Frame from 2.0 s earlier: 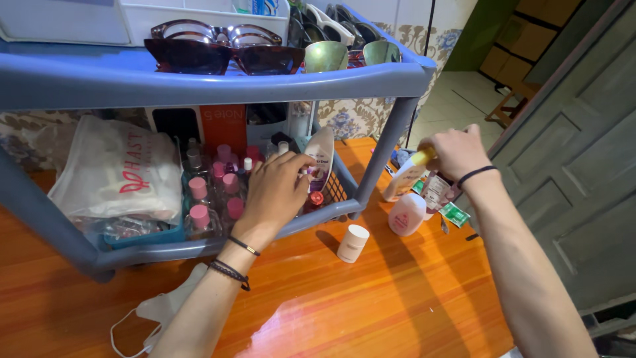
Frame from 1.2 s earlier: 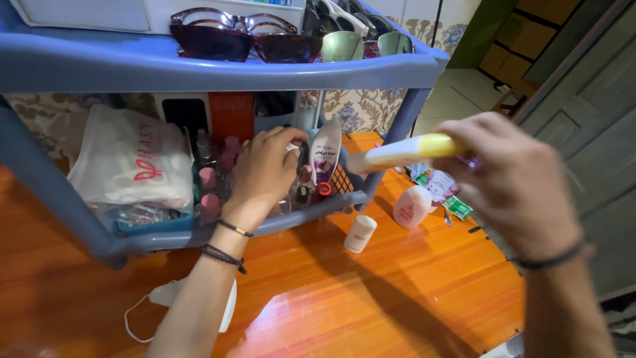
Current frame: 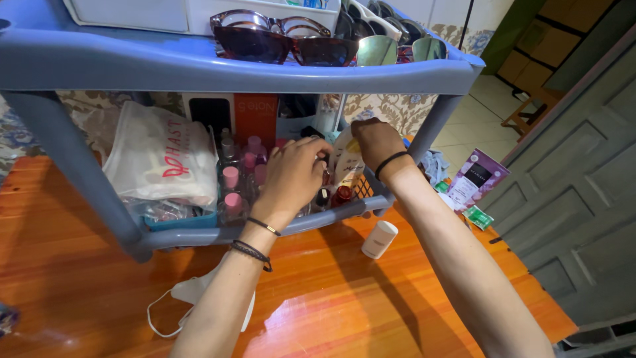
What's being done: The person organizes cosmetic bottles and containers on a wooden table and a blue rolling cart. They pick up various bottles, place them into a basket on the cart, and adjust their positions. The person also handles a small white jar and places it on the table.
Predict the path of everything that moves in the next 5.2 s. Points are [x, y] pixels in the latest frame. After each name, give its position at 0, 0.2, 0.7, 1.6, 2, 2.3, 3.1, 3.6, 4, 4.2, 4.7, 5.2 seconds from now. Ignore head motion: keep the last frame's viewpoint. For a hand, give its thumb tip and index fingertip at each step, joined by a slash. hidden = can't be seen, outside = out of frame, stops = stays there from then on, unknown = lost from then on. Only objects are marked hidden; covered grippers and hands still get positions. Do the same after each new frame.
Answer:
purple cosmetic pouch: [475, 179] [475, 179] [473, 179] [472, 178] [519, 175] [426, 179] [366, 175] [361, 177] [369, 173] stops
left hand: [321, 164]/[328, 152] [321, 164]/[328, 153] [337, 165]/[340, 157] [367, 179]/[349, 187] [352, 164]/[339, 168] [339, 161]/[337, 157] [356, 175]/[349, 170] [347, 180]/[345, 176] [347, 199]/[344, 187] [347, 196]/[346, 188] [331, 186]/[335, 180] [317, 179]/[318, 170]
right hand: [364, 139]/[358, 132] [362, 143]/[360, 126] [425, 134]/[418, 121] [478, 186]/[495, 177] [543, 186]/[539, 169] [453, 174]/[451, 163] [386, 168]/[391, 152] [386, 171]/[381, 156] [398, 168]/[391, 148] [401, 177]/[402, 159] [355, 250]/[352, 235] [328, 222]/[337, 227]

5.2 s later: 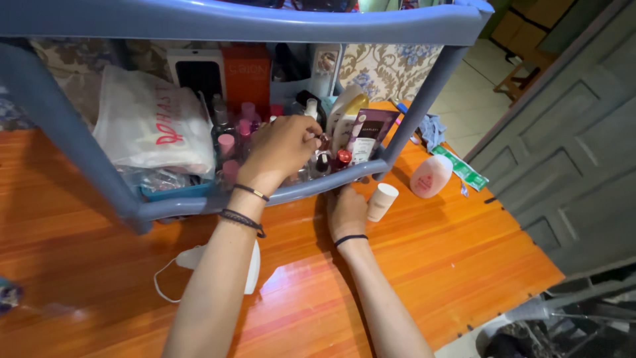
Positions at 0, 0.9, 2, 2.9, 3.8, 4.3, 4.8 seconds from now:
small white cylindrical bottle: [381, 202] [381, 202] [381, 202] [381, 202] [381, 202] [381, 202] [394, 199]
thin white stick: hidden hidden [317, 199] [477, 197] hidden hidden hidden
left hand: [319, 143]/[319, 134] [317, 141]/[317, 130] [322, 141]/[321, 134] [435, 228]/[436, 225] [433, 255]/[434, 249] [338, 253]/[346, 234] [334, 212]/[338, 194]
right hand: [328, 190]/[337, 194] [333, 188]/[331, 199] [307, 209]/[321, 218] [492, 209]/[490, 211] [494, 187]/[495, 187] [388, 208]/[402, 185] [397, 201]/[402, 184]

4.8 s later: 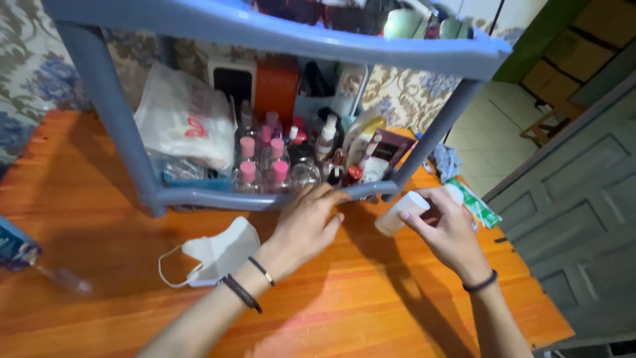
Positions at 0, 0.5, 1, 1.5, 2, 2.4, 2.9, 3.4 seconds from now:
small white cylindrical bottle: [401, 214] [453, 59] outside outside outside outside outside outside
left hand: [341, 217]/[347, 200] [350, 117]/[361, 83] outside outside outside outside outside outside
right hand: [404, 215]/[411, 200] [478, 53]/outside outside outside outside outside outside outside

